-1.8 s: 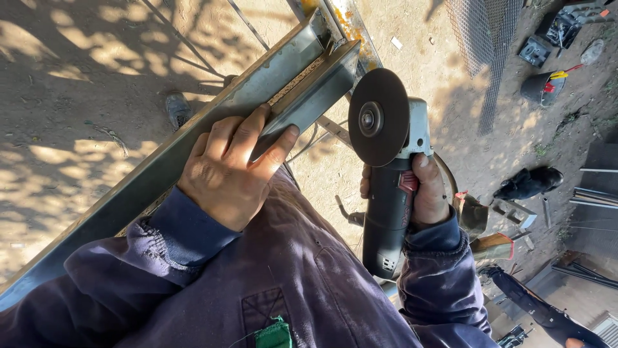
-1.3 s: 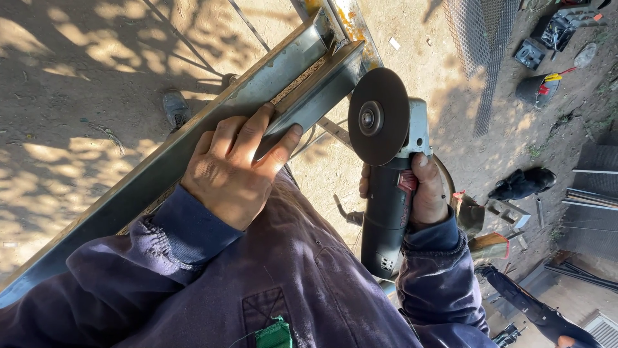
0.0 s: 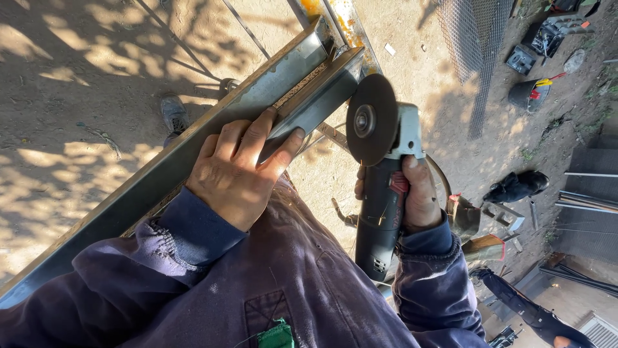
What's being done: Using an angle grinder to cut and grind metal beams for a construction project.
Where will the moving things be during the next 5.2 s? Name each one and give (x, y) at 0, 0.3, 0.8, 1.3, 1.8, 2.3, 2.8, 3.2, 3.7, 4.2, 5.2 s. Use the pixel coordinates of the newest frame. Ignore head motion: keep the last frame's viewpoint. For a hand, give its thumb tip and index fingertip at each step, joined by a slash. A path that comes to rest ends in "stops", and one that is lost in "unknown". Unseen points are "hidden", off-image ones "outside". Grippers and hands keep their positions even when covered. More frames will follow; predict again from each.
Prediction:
angle grinder: (384, 174) (381, 187) (385, 186) (385, 184) (385, 181) (386, 177) (387, 173) (387, 171) (388, 167) (388, 164) (384, 168)
left hand: (263, 165)/(298, 136) (265, 155)/(296, 135) (264, 158)/(307, 135) (263, 153)/(305, 133) (260, 149)/(308, 133) (261, 156)/(308, 133) (262, 153)/(307, 133) (265, 153)/(308, 134) (264, 154)/(307, 133) (266, 153)/(307, 133) (266, 149)/(309, 134)
right hand: (410, 161)/(367, 163) (409, 174)/(363, 173) (413, 175)/(366, 168) (412, 171)/(366, 165) (411, 167)/(367, 164) (413, 162)/(370, 164) (414, 159)/(370, 160) (414, 156)/(372, 159) (416, 152)/(371, 153) (416, 148)/(370, 153) (412, 152)/(368, 157)

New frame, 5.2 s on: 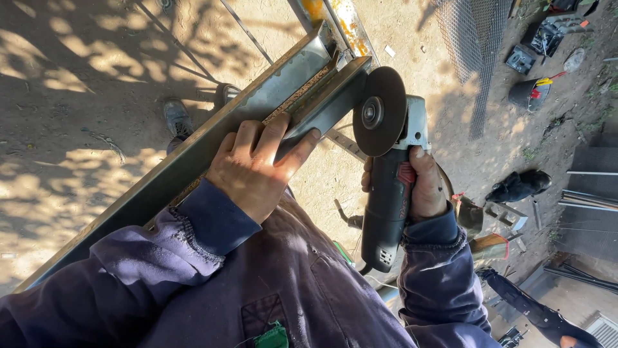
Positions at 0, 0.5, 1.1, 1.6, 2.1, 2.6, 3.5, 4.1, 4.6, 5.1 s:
angle grinder: (390, 166) (390, 162) (392, 161) (396, 152) (394, 149) (392, 173) (374, 167) (369, 162) stops
short steel tube piece: (323, 106) (323, 107) (324, 105) (324, 105) (324, 107) (325, 110) (330, 122) (306, 120) (304, 119) (297, 118)
left hand: (274, 150)/(316, 134) (269, 152)/(315, 133) (270, 150)/(317, 132) (270, 151)/(314, 132) (276, 151)/(315, 132) (276, 141)/(319, 131) (318, 178)/(303, 126) (288, 173)/(291, 114) (290, 172)/(286, 115) (282, 172)/(281, 115)
right hand: (417, 150)/(373, 156) (416, 144)/(372, 155) (419, 143)/(376, 153) (423, 135)/(378, 145) (421, 129)/(376, 138) (417, 157)/(374, 159) (373, 197)/(383, 151) (371, 195)/(382, 145) stops

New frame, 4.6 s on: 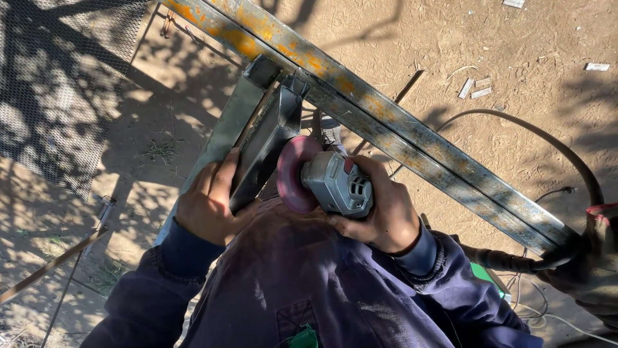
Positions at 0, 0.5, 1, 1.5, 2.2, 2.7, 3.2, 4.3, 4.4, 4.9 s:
angle grinder: (330, 182) (327, 182) (322, 183) (322, 182) (322, 179) (324, 177) (323, 177) (329, 176) (328, 176) (320, 171)
right hand: (332, 222)/(353, 158) (329, 222)/(351, 160) (323, 224)/(346, 157) (323, 222)/(345, 157) (325, 221)/(344, 153) (326, 219)/(345, 152) (326, 219)/(343, 153) (332, 223)/(352, 154) (331, 221)/(351, 153) (323, 215)/(342, 144)

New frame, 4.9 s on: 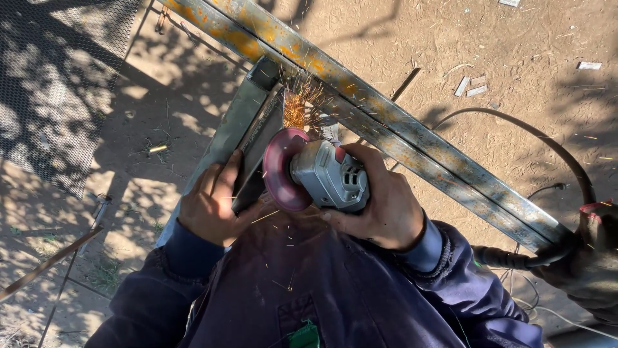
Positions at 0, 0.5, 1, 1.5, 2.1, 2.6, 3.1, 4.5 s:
angle grinder: (323, 174) (329, 179) (342, 182) (336, 175) (365, 161) (373, 189) (337, 174) (326, 165)
short steel tube piece: (257, 155) (262, 149) (263, 151) (264, 149) (247, 154) (243, 148) (267, 139) (258, 142)
left hand: (265, 203)/(237, 152) (263, 202)/(236, 151) (254, 195)/(234, 151) (253, 195)/(237, 150) (242, 190)/(213, 168) (223, 180)/(229, 149) (252, 186)/(237, 140) (249, 187)/(238, 140)
right hand: (325, 217)/(344, 147) (333, 220)/(348, 152) (341, 223)/(362, 155) (338, 214)/(354, 141) (354, 194)/(371, 125) (366, 197)/(387, 140) (330, 215)/(358, 147) (326, 202)/(348, 136)

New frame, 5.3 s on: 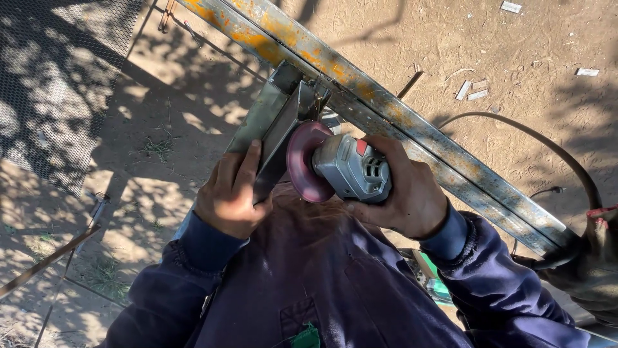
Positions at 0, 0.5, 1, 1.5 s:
angle grinder: (346, 166) (343, 167) (343, 164) (375, 155)
right hand: (345, 209)/(366, 139) (342, 208)/(364, 138) (341, 205)/(362, 134) (368, 198)/(399, 135)

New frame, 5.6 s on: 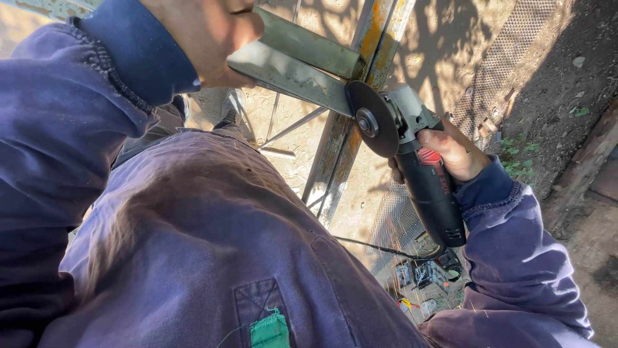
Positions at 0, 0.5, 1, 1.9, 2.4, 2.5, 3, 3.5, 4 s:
angle grinder: (412, 157) (411, 153) (398, 149) (385, 194) (365, 194) (365, 193) (356, 178) (359, 172) (362, 170)
short steel tube piece: (290, 77) (290, 81) (286, 81) (290, 80) (297, 78) (299, 81) (281, 99) (274, 98) (278, 95)
left hand: (251, 85)/(244, 24) (251, 83)/(252, 22) (260, 71)/(234, 33) (240, 75)/(252, 33) (247, 89)/(274, 27) (250, 84)/(269, 28) (228, 99)/(258, 48) (223, 97)/(255, 50) (234, 96)/(257, 50)
right hand: (423, 136)/(390, 144) (423, 136)/(389, 133) (386, 186)/(428, 133) (371, 214)/(401, 188) (348, 217)/(399, 196) (350, 214)/(397, 195) (341, 210)/(393, 169) (346, 201)/(389, 166) (349, 200)/(386, 164)

